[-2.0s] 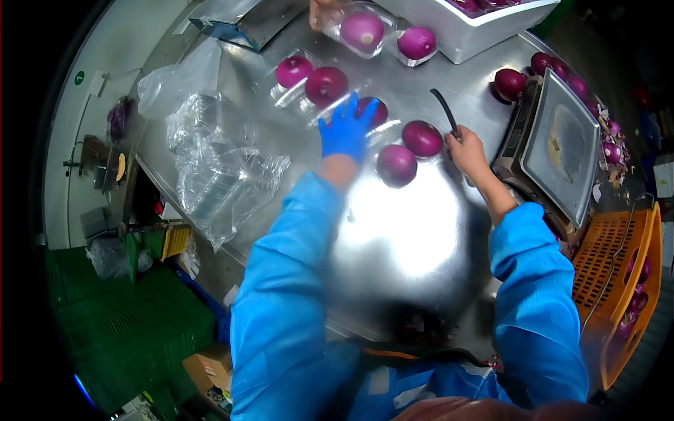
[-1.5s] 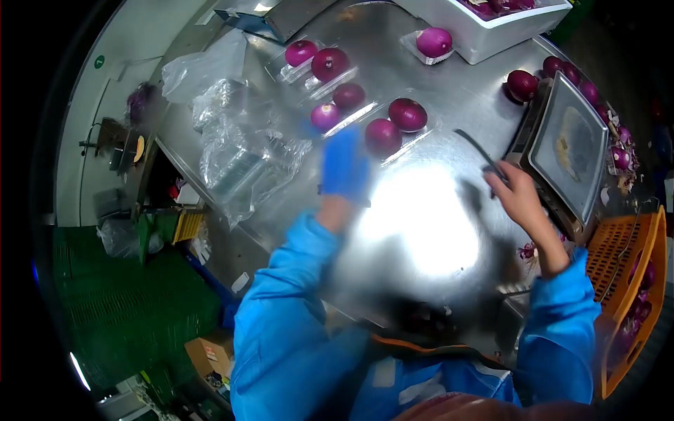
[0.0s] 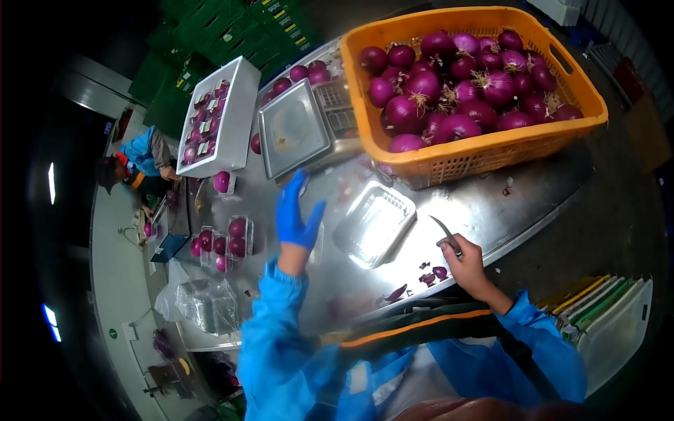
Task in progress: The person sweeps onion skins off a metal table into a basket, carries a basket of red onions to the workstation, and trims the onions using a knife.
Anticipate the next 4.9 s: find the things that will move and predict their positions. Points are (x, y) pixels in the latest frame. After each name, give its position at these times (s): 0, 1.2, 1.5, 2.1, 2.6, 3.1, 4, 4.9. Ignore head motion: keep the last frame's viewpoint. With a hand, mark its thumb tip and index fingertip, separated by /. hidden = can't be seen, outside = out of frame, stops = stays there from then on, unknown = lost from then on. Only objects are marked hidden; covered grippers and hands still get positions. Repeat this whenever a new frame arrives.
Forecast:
curved knife: (448, 236) (459, 227) (459, 236) (466, 214) (465, 235) (484, 252) (452, 243) (465, 244)
deep red onion: hidden (458, 221) (448, 238) (457, 244) (445, 232) (450, 237) (446, 253) (434, 246)
left hand: (322, 201)/(305, 174) (451, 231)/(451, 187) (451, 251)/(439, 208) (448, 241)/(452, 220) (449, 246)/(428, 204) (455, 260)/(441, 208) (443, 264)/(438, 221) (446, 268)/(426, 220)
right hand: (444, 247)/(440, 243) (483, 235)/(482, 217) (476, 243)/(476, 225) (468, 235)/(461, 225) (476, 248)/(481, 229) (467, 262)/(467, 250) (474, 249)/(469, 234) (451, 247)/(459, 226)

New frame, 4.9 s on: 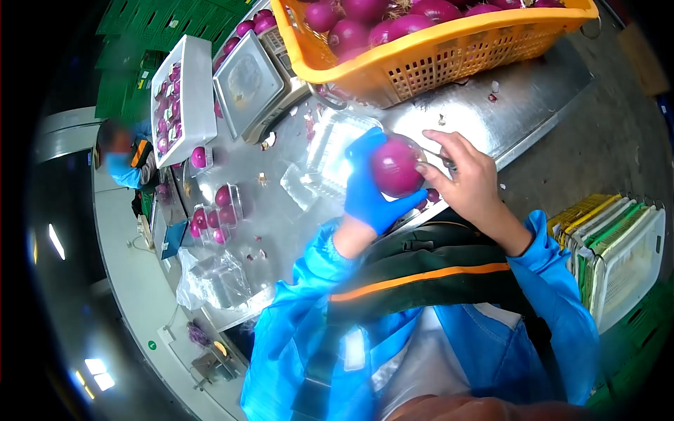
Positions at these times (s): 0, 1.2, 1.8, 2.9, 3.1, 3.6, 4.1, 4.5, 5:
curved knife: (440, 159) (403, 167) (424, 170) (478, 135) (490, 106) (436, 138) (466, 159) (470, 143) (443, 153)
deep red onion: (397, 166) (283, 199) (287, 182) stops
large purple onion: hidden hidden hidden outside outside (415, 149) (424, 150) (414, 154) (417, 161)
left hand: (424, 191)/(385, 137) (302, 201)/(271, 190) outside outside outside (418, 177)/(402, 105) (408, 142)/(413, 115) (414, 162)/(412, 125) (417, 161)/(419, 133)
right hand: (423, 164)/(428, 137) (399, 186)/(396, 177) (434, 184)/(432, 175) (474, 136)/(472, 136) (486, 110)/(477, 110) (469, 143)/(461, 121) (446, 176)/(455, 128) (465, 148)/(465, 142) (463, 157)/(460, 139)

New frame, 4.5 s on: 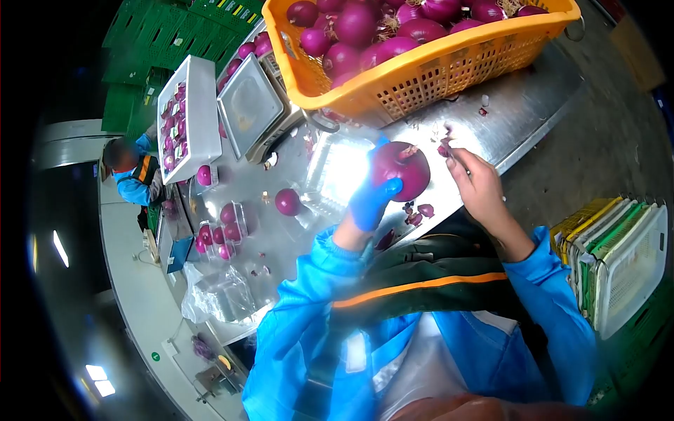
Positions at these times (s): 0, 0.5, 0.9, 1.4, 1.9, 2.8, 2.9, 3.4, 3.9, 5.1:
curved knife: (455, 158) (431, 169) (446, 166) (475, 156) (469, 160) (288, 163) (275, 164) (277, 184) (279, 199) (307, 179)
deep red onion: (288, 201) (288, 201) (288, 201) (288, 201) (288, 201) (286, 202) (286, 202) (311, 225) (295, 240) (211, 225)
large purple onion: (400, 172) (403, 179) (403, 172) (402, 169) (394, 177) (282, 198) (272, 193) (275, 208) (291, 213) (206, 208)
clear plastic tray: (299, 206) (299, 206) (299, 206) (299, 206) (299, 206) (295, 208) (293, 207) (307, 214) (297, 226) (211, 216)
left hand: (399, 179)/(399, 144) (401, 179)/(405, 151) (412, 189)/(394, 144) (422, 194)/(386, 143) (405, 199)/(376, 148) (290, 198)/(271, 194) (292, 199)/(276, 193) (311, 233)/(305, 221) (276, 227)/(277, 227) (220, 178)/(207, 172)
right hand: (450, 163)/(450, 158) (451, 172)/(446, 155) (435, 171)/(437, 152) (454, 175)/(449, 153) (464, 161)/(465, 144) (285, 196)/(293, 171) (271, 194)/(275, 166) (280, 212)/(275, 195) (287, 209)/(288, 196) (305, 186)/(304, 182)

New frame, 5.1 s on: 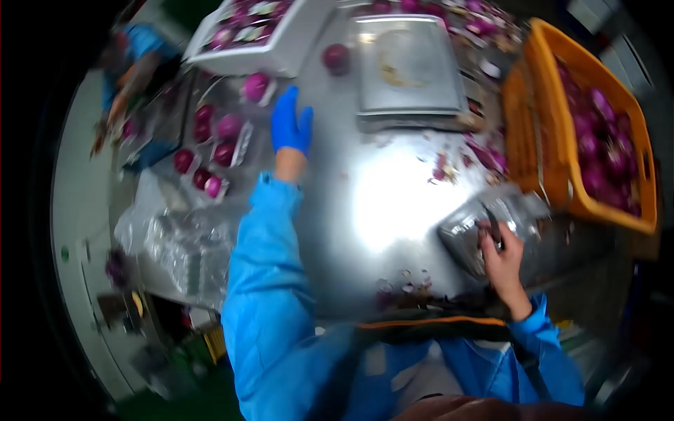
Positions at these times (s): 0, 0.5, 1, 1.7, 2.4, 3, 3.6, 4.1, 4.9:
curved knife: (494, 228) (579, 256) (579, 261) (581, 264) (611, 261) (598, 272) (567, 281) (567, 265) (542, 272)
large bright purple onion: hidden hidden hidden hidden (611, 263) (588, 277) (568, 288) (567, 284) (477, 118)
clear plastic tray: hidden (485, 226) (392, 171) hidden hidden (396, 203) stops
left hand: (317, 113)/(303, 91) (485, 268)/(478, 262) (424, 216)/(414, 214) (577, 129)/(583, 115) (617, 279)/(615, 232) (593, 292)/(586, 260) (576, 304)/(570, 262) (581, 293)/(565, 256) (488, 140)/(480, 86)
right hand: (485, 233)/(483, 225) (561, 259)/(557, 254) (566, 266)/(563, 261) (576, 266)/(576, 262) (608, 273)/(620, 264) (593, 296)/(592, 263) (571, 286)/(580, 276) (566, 281)/(554, 266) (541, 281)/(538, 273)

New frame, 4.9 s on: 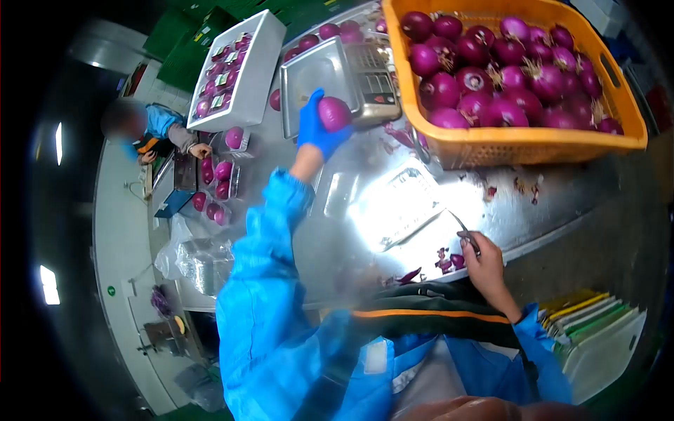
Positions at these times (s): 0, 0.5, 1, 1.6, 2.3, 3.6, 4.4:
curved knife: (467, 234) (478, 223) (485, 220) (486, 226) (469, 226) (492, 237) (495, 227)
large bright purple onion: (332, 114) (325, 100) (325, 100) (325, 100) (270, 196) (247, 201) hidden
clear plastic tray: (330, 197) (330, 197) (330, 197) (330, 197) (275, 198) (249, 201) hidden
clear plastic tray: (398, 205) (398, 205) (398, 205) (398, 205) (398, 205) (398, 204) (376, 169)
left hand: (350, 126)/(321, 91) (314, 93)/(290, 68) (315, 95)/(287, 75) (341, 111)/(319, 83) (281, 193)/(267, 183) (403, 238)/(399, 234) (479, 113)/(509, 73)
right hand: (465, 243)/(463, 236) (472, 229)/(467, 221) (477, 225)/(474, 218) (478, 231)/(474, 225) (453, 231)/(449, 226) (483, 239)/(479, 234) (490, 229)/(486, 223)

